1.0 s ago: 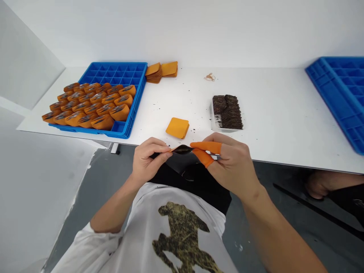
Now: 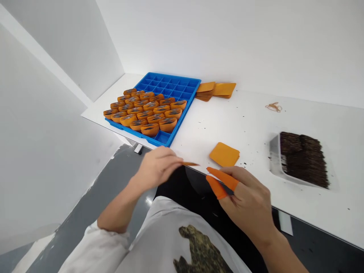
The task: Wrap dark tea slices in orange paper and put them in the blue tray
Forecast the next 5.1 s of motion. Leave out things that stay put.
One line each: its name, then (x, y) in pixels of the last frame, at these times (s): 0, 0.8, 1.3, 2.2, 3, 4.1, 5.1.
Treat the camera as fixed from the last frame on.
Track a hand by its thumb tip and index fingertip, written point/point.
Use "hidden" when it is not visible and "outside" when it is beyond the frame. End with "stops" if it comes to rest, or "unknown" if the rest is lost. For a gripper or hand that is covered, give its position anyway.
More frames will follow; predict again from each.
orange paper sleeve: (188, 164) (156, 128) (152, 130) stops
orange paper sleeve: (224, 155) (224, 155) (224, 155) (224, 155) (224, 155) (224, 155) (228, 143)
left hand: (177, 160)/(180, 159) (149, 125)/(151, 125) (147, 129)/(147, 128) (164, 146)/(160, 128) (203, 159)/(205, 155) (205, 159)/(205, 155) (231, 153)/(218, 150)
right hand: (214, 174)/(213, 176) (227, 175)/(225, 175) (238, 182)/(234, 184) (271, 191)/(267, 188) (300, 149)/(288, 147) (304, 153)/(295, 153) (351, 225)/(358, 224)

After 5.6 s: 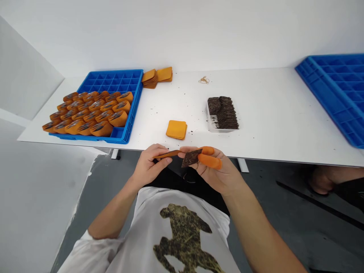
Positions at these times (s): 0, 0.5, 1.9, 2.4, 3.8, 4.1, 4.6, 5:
orange paper sleeve: (168, 155) (162, 154) (174, 153) (168, 157) (117, 130) stops
dark tea slice: (191, 158) (200, 154) (175, 153) hidden hidden hidden hidden hidden
left hand: (171, 158)/(173, 156) (168, 157)/(159, 164) (168, 156)/(168, 156) (162, 157)/(164, 158) (110, 131)/(114, 135) (106, 130)/(105, 129) (160, 141)/(159, 141) (159, 140)/(159, 140)
right hand: (201, 154)/(200, 153) (203, 154)/(207, 152) (189, 152)/(180, 154) (181, 155)/(178, 161) (190, 145)/(186, 141) (205, 137)/(202, 133) (219, 110)/(218, 108) (218, 110)/(215, 112)

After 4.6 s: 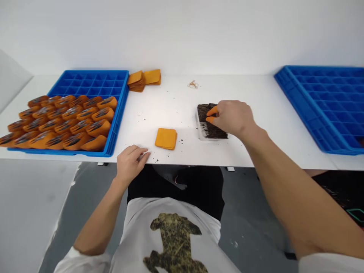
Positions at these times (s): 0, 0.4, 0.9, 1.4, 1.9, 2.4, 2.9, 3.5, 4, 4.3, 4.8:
orange paper sleeve: (166, 138) (166, 138) (166, 138) (166, 138) (162, 138) (161, 136) (153, 137) (159, 151) (160, 160) (171, 168) (172, 176)
dark tea slice: hidden hidden hidden (216, 129) (222, 139) (214, 149) (207, 156) (168, 161) (165, 154) (173, 165) hidden
left hand: (148, 153)/(147, 152) (147, 151)/(147, 151) (150, 150)/(149, 148) (166, 145)/(164, 140) (162, 145)/(161, 144) (157, 139)/(158, 143) (152, 140)/(144, 146) (159, 159)/(146, 162) (162, 167)/(154, 164) (162, 168)/(160, 168) (166, 177)/(166, 175)
right hand: (207, 118)/(206, 116) (207, 118)/(203, 119) (208, 120)/(205, 120) (227, 127)/(223, 127) (234, 140)/(230, 139) (225, 149)/(220, 148) (219, 155)/(216, 159) (183, 160)/(176, 165) (183, 164)/(174, 160) (190, 164)/(181, 166) (188, 173)/(182, 178)

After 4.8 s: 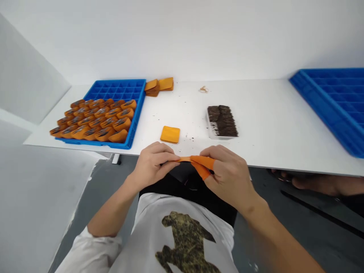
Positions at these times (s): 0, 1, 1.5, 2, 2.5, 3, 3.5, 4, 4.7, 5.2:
orange paper sleeve: (185, 159) (123, 131) stops
dark tea slice: hidden hidden hidden hidden hidden hidden (221, 108) (242, 116) (246, 127) (255, 139)
left hand: (179, 161)/(179, 160) (126, 141)/(120, 126) (141, 151)/(140, 134) (145, 158)/(148, 139) (146, 152)/(151, 139) (162, 144)/(164, 140) (172, 142)/(171, 138) (170, 141)/(170, 132) (170, 138)/(169, 138) (169, 132)/(167, 136)
right hand: (198, 158)/(193, 164) (203, 155)/(202, 152) (219, 113)/(215, 114) (223, 114)/(216, 117) (220, 115)/(217, 119) (219, 117)/(215, 121) (228, 108)/(225, 108) (242, 119)/(249, 118) (246, 128)/(254, 131) (259, 141)/(264, 145)

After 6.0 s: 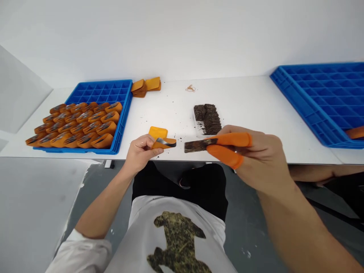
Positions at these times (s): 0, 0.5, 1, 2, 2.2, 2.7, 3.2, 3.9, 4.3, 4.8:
orange paper sleeve: (164, 143) (164, 145) (168, 155) (115, 145) (105, 140) stops
dark tea slice: (199, 145) (169, 146) (171, 153) hidden hidden hidden hidden hidden hidden hidden
dark tea slice: hidden hidden hidden hidden hidden hidden hidden hidden (211, 124) (213, 142)
left hand: (166, 149)/(148, 153) (165, 151)/(156, 154) (169, 159)/(164, 157) (110, 146)/(113, 148) (96, 141)/(100, 143) (109, 149)/(103, 134) (116, 154)/(110, 139) (128, 154)/(128, 144) (158, 142)/(160, 138) (156, 139)/(157, 138)
right hand: (206, 146)/(211, 152) (186, 144)/(193, 161) (185, 150)/(180, 153) (162, 157)/(167, 163) (167, 157)/(169, 161) (200, 137)/(199, 135) (202, 115)/(200, 117) (205, 117)/(202, 120) (217, 120)/(217, 121) (223, 141)/(223, 142)

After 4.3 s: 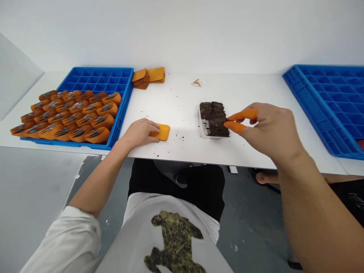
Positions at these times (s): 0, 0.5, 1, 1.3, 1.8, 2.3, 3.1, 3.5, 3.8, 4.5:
orange paper sleeve: (161, 132) (161, 130) (160, 128) (159, 127) (161, 145) (161, 150) (169, 157) (168, 156) (163, 158) (109, 146)
dark tea slice: (218, 124) (222, 146) (216, 163) (211, 166) (189, 163) (165, 155) (170, 158) (169, 157) (165, 159) hidden
right hand: (226, 120)/(226, 121) (234, 145)/(233, 147) (228, 164)/(226, 166) (222, 167)/(220, 169) (202, 164)/(204, 167) (186, 152)/(188, 172) (183, 155)/(180, 162) (182, 155)/(179, 162) (177, 154)/(175, 161) (118, 143)/(120, 147)

